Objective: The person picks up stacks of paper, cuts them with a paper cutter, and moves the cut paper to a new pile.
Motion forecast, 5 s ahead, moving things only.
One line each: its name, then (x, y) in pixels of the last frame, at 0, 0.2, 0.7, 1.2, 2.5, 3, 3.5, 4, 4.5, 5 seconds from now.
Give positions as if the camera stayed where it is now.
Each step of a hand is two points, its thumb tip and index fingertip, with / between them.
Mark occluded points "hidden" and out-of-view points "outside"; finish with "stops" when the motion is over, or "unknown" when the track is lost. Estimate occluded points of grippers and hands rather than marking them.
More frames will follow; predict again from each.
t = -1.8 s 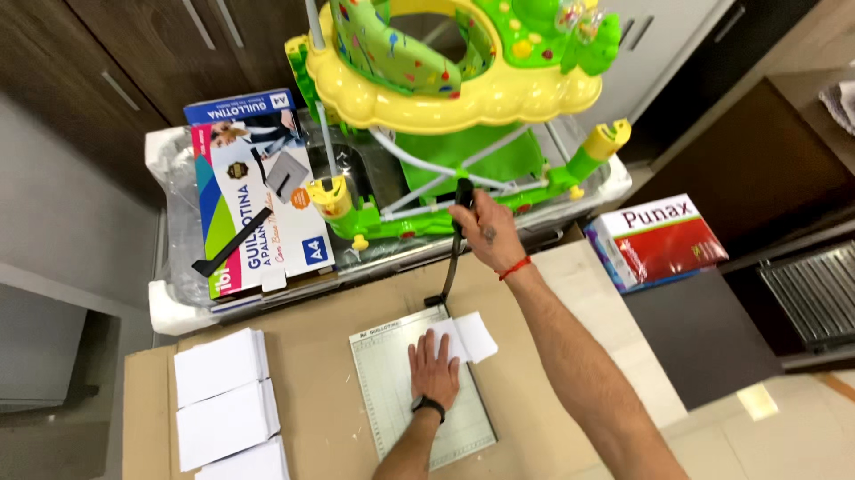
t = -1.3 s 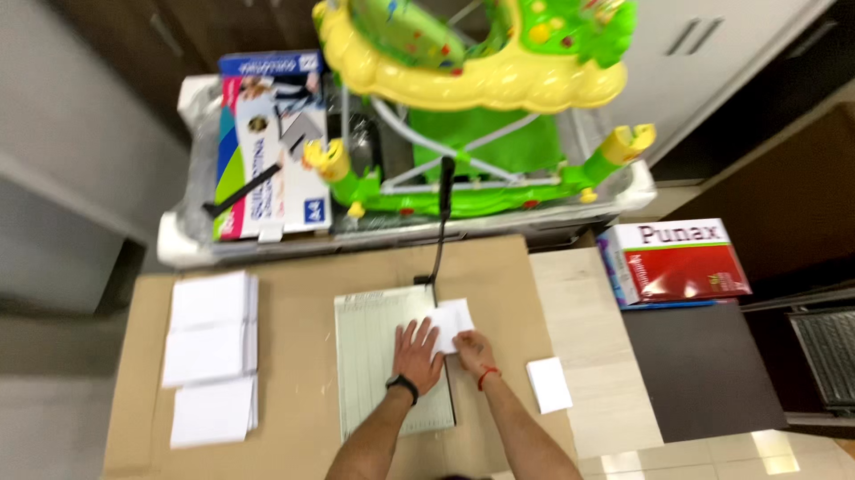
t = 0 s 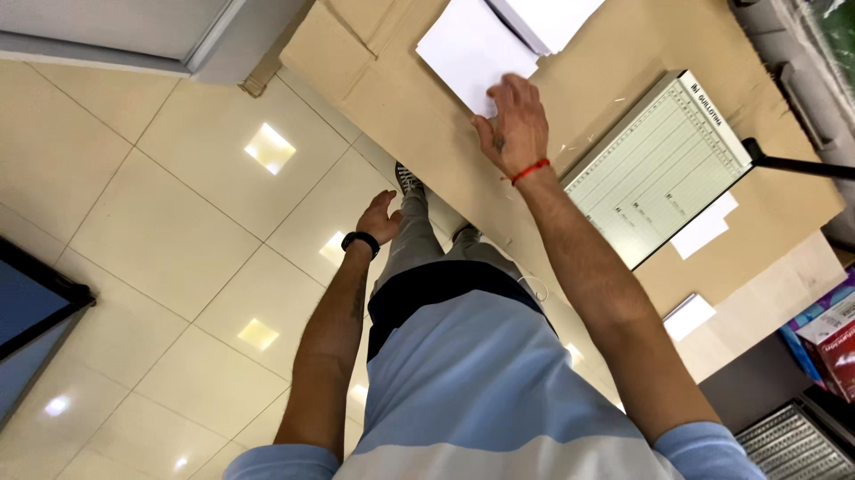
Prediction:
thin bunch of white paper sheets: hidden hidden hidden hidden (473, 45) (493, 44) (571, 220) (630, 251) (645, 245) (699, 217)
left hand: (401, 209)/(395, 190) (385, 213)/(379, 198) (367, 206)/(364, 195) (365, 199)/(368, 194) (358, 201)/(363, 196) (403, 203)/(411, 197) (544, 196)/(559, 198) (601, 229)/(615, 226) (620, 233)/(623, 224) (686, 213)/(707, 196)
right hand: (480, 115)/(489, 101) (467, 117)/(487, 83) (481, 103)/(489, 75) (464, 105)/(494, 77) (489, 91)/(493, 57) (526, 83)/(523, 74) (593, 242)/(595, 234) (650, 268)/(661, 260) (668, 254)/(666, 255) (712, 217)/(711, 218)

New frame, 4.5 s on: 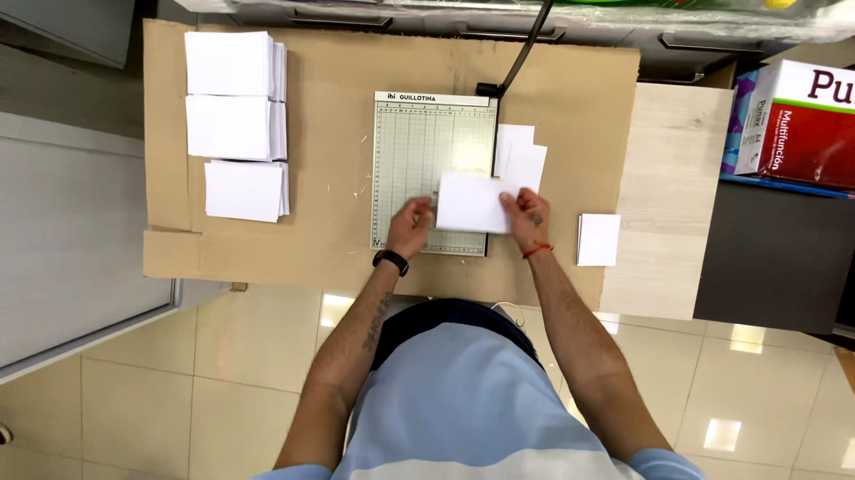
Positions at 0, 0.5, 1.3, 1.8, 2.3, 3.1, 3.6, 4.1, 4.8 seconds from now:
black paper cutter blade arm: (529, 43) (529, 43) (529, 43) (529, 43) (529, 43) (529, 43) (529, 43) (529, 43) (522, 134)
thin bunch of white paper sheets: (473, 203) (487, 151) (489, 140) (489, 140) (489, 140) (488, 141) (489, 141) (491, 131) (483, 133)
left hand: (431, 210)/(436, 202) (463, 158)/(467, 134) (466, 156)/(468, 130) (466, 156)/(469, 130) (467, 154)/(469, 128) (468, 154)/(469, 128) (469, 156)/(470, 129) (472, 147)/(475, 121) (460, 151)/(461, 124)
right hand: (497, 195)/(499, 197) (506, 141)/(509, 142) (505, 127)/(507, 129) (505, 124)/(506, 126) (505, 126)/(507, 129) (507, 130)/(508, 132) (512, 135)/(515, 139) (532, 147)/(533, 148) (514, 154)/(534, 163)

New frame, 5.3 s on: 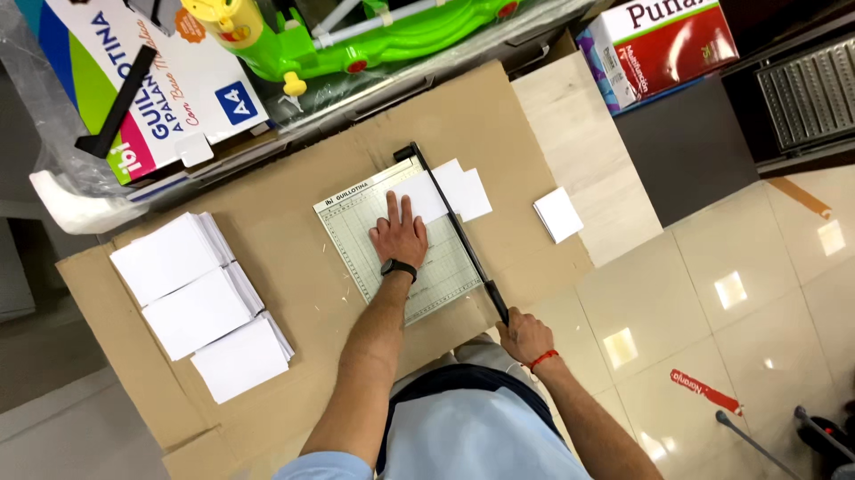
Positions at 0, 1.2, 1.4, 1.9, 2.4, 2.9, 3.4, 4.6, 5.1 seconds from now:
black paper cutter blade arm: (462, 237) (464, 235) (475, 239) (446, 97) (449, 73) stops
thin bunch of white paper sheets: (419, 197) (421, 196) (419, 194) (418, 191) (419, 193) (422, 195) (432, 189) stops
left hand: (420, 216)/(406, 196) (422, 216)/(407, 195) (421, 212)/(406, 191) (418, 208)/(403, 186) (422, 209)/(409, 189) (427, 207)/(412, 188) (436, 218)/(426, 196) stops
right hand: (496, 328)/(511, 328) (499, 323)/(513, 323) (507, 325)/(522, 325) (452, 68)/(477, 77) (457, 193)/(460, 185) (447, 202)/(449, 199) (458, 193)/(459, 193) stops

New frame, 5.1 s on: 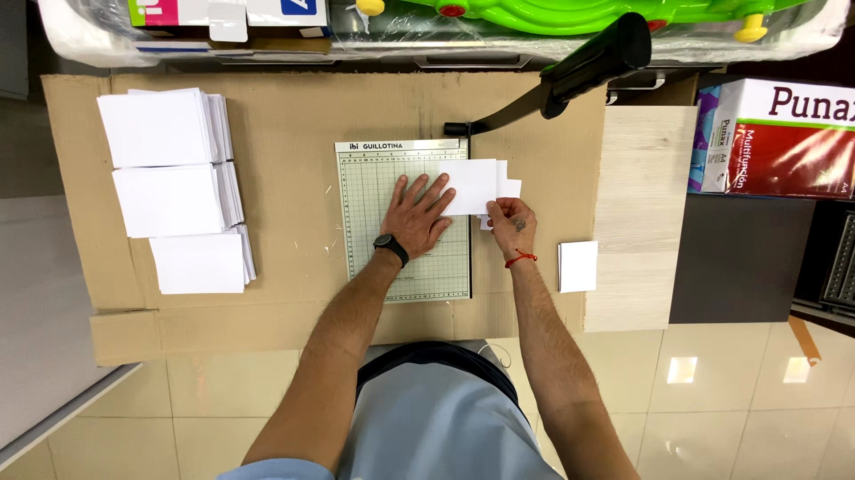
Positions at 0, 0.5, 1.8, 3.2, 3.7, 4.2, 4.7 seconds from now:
right hand: (489, 203)/(492, 203) (488, 202)/(491, 204) (485, 205)/(490, 201) (489, 205)/(494, 202) (489, 205)/(495, 202) (493, 206)/(498, 203) (506, 198)/(517, 194)

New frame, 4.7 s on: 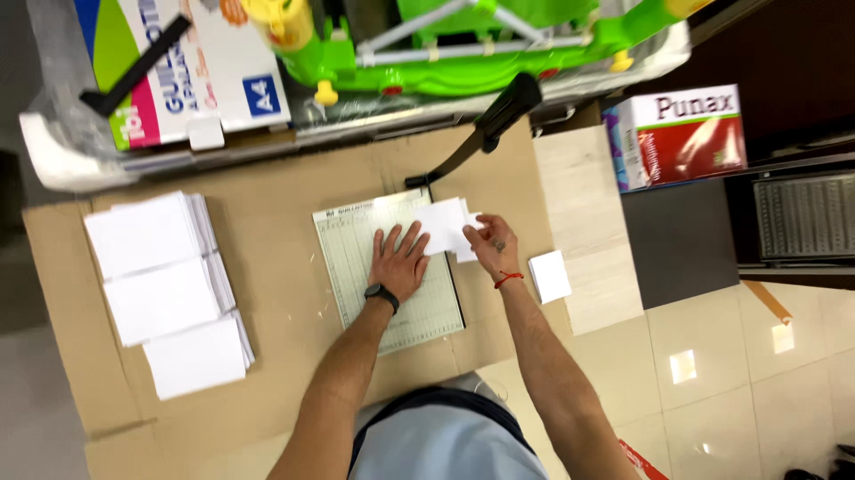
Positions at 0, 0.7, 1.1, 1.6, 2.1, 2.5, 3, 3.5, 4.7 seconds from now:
black paper cutter blade arm: (478, 139) (469, 265) (454, 275) (475, 275) (457, 124) (431, 161) stops
thin bunch of white paper sheets: (440, 225) (434, 225) (427, 232) (433, 227) (432, 225) (435, 235) (456, 242) (481, 267) (407, 308)
small white cut paper pieces: (468, 240) (468, 240) (468, 240) (468, 240) (468, 240) (468, 240) hidden hidden (405, 304)
small white cut paper pieces: (464, 209) (464, 209) (464, 209) (464, 209) (464, 209) (464, 209) (464, 209) (475, 243) (409, 312)
left hand: (430, 257)/(431, 235) (424, 256)/(424, 234) (423, 263)/(423, 242) (427, 258)/(426, 232) (427, 253)/(423, 231) (429, 261)/(427, 244) (434, 252)/(435, 236) (466, 264)/(470, 230) (402, 316)/(399, 310)
right hand: (469, 226)/(478, 222) (494, 323)/(507, 320) (466, 375)/(485, 366) (503, 350)/(513, 356) (483, 67)/(510, 105) (446, 247)/(447, 249) (468, 250)/(469, 251) (521, 353)/(517, 372) (427, 309)/(423, 304)

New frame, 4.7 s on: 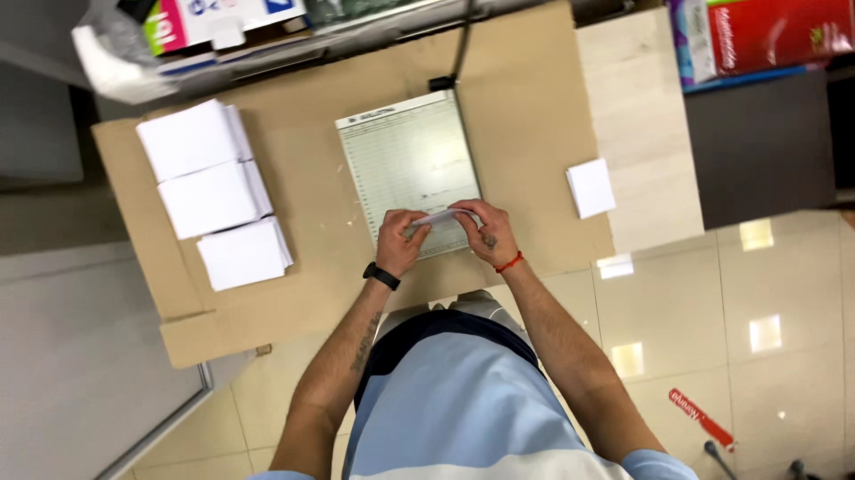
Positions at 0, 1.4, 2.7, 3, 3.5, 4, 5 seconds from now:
thin bunch of white paper sheets: (438, 217) (425, 224) (587, 187) stops
small white cut paper pieces: (438, 217) (423, 226) hidden hidden hidden hidden hidden
left hand: (432, 223)/(429, 217) (415, 226)/(408, 197) (439, 237)/(441, 227) (420, 260)/(419, 251) (333, 322)/(335, 314) (279, 322)/(281, 315) (225, 295)/(220, 291)
right hand: (457, 212)/(452, 205) (436, 229)/(439, 227) (534, 275)/(537, 287) (452, 265)/(461, 273) (292, 287)/(293, 278) (272, 275)/(249, 248) (254, 274)/(248, 247)

